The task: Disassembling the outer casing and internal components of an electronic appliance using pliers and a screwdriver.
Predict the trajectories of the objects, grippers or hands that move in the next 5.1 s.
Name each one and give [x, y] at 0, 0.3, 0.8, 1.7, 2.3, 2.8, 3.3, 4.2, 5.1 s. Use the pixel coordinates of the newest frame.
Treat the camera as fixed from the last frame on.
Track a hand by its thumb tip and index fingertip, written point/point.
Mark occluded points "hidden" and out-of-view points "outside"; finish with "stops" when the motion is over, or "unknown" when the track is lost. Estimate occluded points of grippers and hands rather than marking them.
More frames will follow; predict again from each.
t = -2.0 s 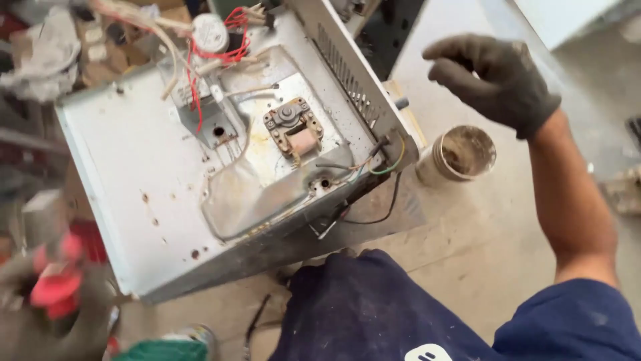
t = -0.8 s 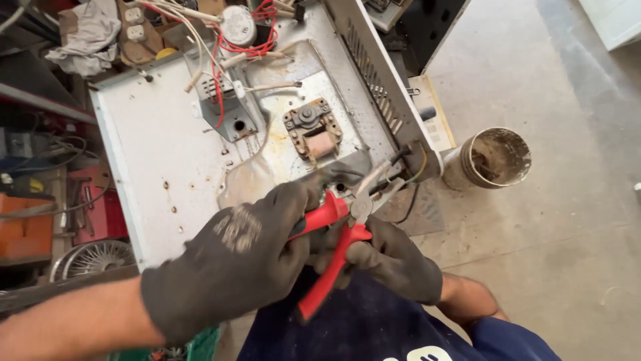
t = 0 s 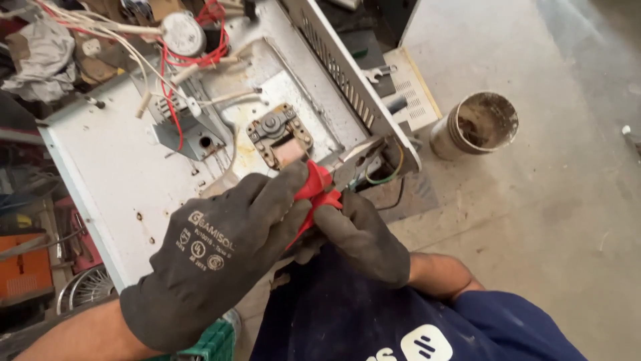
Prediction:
red-handled pliers: [322, 191] [326, 182] [330, 177] [331, 180] [324, 187] [318, 183] [323, 182] [323, 181] [316, 186]
left hand: [300, 215]/[300, 164] [309, 203]/[308, 160] [313, 199]/[312, 152] [314, 207]/[313, 159] [306, 238]/[283, 187] [267, 200]/[262, 169] [298, 255]/[269, 168] [297, 253]/[267, 164] [300, 239]/[264, 184]
right hand: [311, 212]/[295, 250] [316, 205]/[300, 236] [320, 194]/[300, 220] [325, 199]/[302, 231] [327, 209]/[303, 245] [359, 264]/[332, 245] [435, 235]/[405, 233] [429, 219]/[402, 223] [298, 215]/[292, 221]

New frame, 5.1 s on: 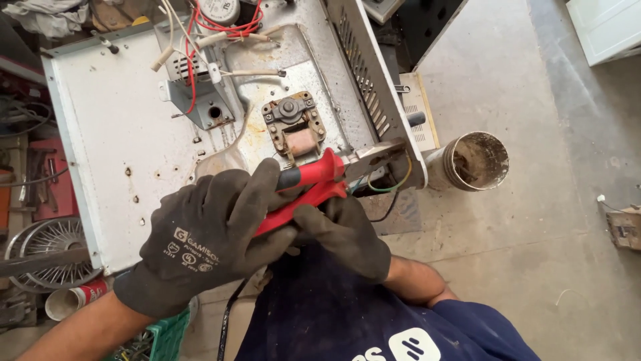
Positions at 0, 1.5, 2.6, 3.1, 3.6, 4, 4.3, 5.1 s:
red-handled pliers: [320, 183] [324, 188] [333, 172] [344, 159] [340, 176] [345, 182] [343, 179] [352, 182]
left hand: [293, 232]/[272, 168] [299, 226]/[274, 169] [265, 190]/[268, 155] [270, 168]/[272, 153] [261, 184]/[256, 186] [264, 195]/[261, 189] [263, 197]/[264, 192] [315, 260]/[299, 183]
right hand: [297, 207]/[287, 213] [300, 217]/[287, 215] [329, 178]/[306, 194] [336, 152]/[319, 176] [409, 254]/[387, 249] [520, 95]/[512, 111] [503, 85]/[481, 92] [486, 73]/[470, 83]

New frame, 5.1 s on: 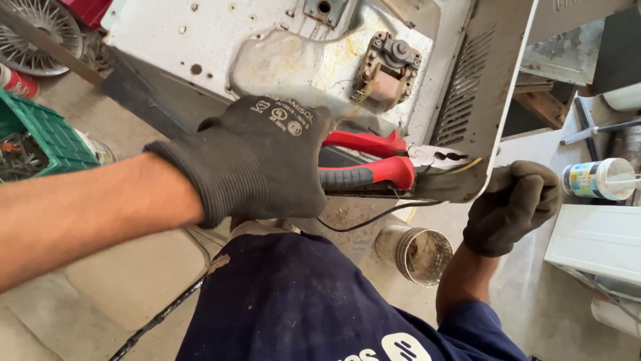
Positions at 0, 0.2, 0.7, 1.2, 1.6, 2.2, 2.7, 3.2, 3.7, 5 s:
red-handled pliers: [386, 160] [385, 149] [375, 138] [341, 125] [291, 222] [506, 237] [473, 209] [453, 206] [449, 216] [441, 222]
left hand: [305, 193]/[336, 129] [288, 170]/[302, 160] [286, 150]/[328, 92] [283, 101]/[281, 78] [255, 196]/[271, 181] [440, 155]/[449, 147] [445, 169]/[448, 137] [445, 159]/[452, 136] [449, 160]/[443, 147] [445, 152]/[447, 143]
right hand: [533, 176]/[514, 174] [533, 178]/[512, 170] [525, 210]/[509, 202] [461, 229]/[441, 227] [334, 263]/[338, 188] [498, 236]/[487, 199] [466, 205]/[443, 151] [437, 205]/[437, 159] [431, 213]/[434, 165] [419, 218]/[427, 171]

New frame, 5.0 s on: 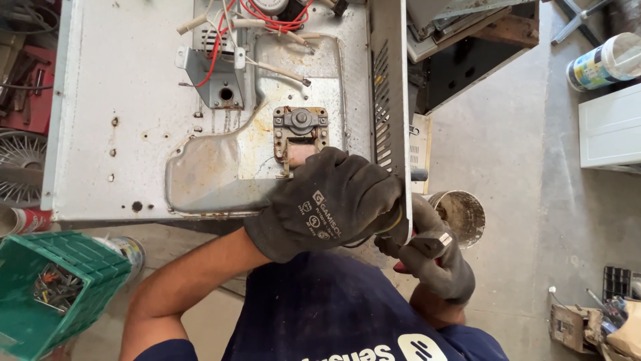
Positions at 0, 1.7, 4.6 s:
right hand: [400, 248]/[391, 199] [399, 247]/[388, 198] [409, 252]/[403, 188]

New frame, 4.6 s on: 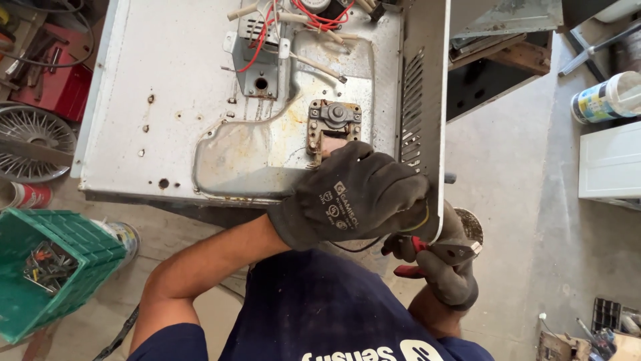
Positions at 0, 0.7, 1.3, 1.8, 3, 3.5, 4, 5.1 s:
red-handled pliers: [437, 255] [447, 253] [447, 252] [445, 252] [445, 251] [453, 254] [444, 271] [363, 237]
left hand: [412, 191]/[420, 183] [412, 191]/[420, 189] [409, 193]/[420, 191] [403, 188]/[417, 191] [358, 197]/[359, 190] [309, 211]/[337, 231] [418, 254]/[413, 236] [362, 252]/[355, 250]
right hand: [424, 258]/[422, 195] [423, 254]/[418, 201] [419, 254]/[410, 203] [418, 253]/[415, 199] [417, 254]/[415, 200] [417, 255]/[407, 201] [417, 275]/[413, 242] [370, 229]/[373, 219]

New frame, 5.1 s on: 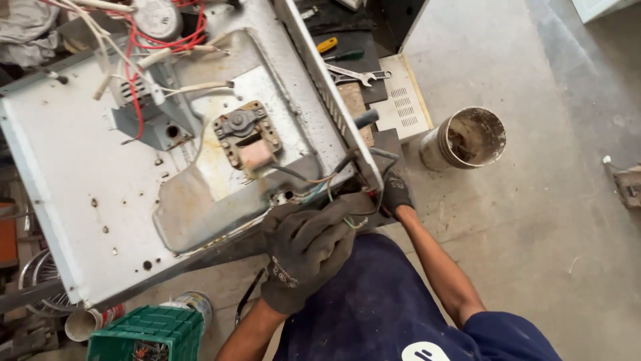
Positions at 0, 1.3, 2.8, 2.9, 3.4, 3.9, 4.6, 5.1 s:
red-handled pliers: [375, 199] [394, 203] [394, 203] [394, 203] [394, 203] hidden hidden hidden
small metal nut and washer: hidden [325, 198] [335, 332] [336, 344] [310, 318] outside outside outside
left hand: [350, 228]/[341, 231] [359, 192]/[362, 186] [354, 303]/[349, 304] [352, 322]/[347, 323] [316, 304]/[320, 304] [278, 304]/[280, 302] outside outside
right hand: [380, 187]/[377, 176] [379, 148]/[384, 134] [457, 300]/[462, 303] [461, 308]/[466, 311] [403, 291]/[407, 290] [326, 275]/[328, 276] outside outside

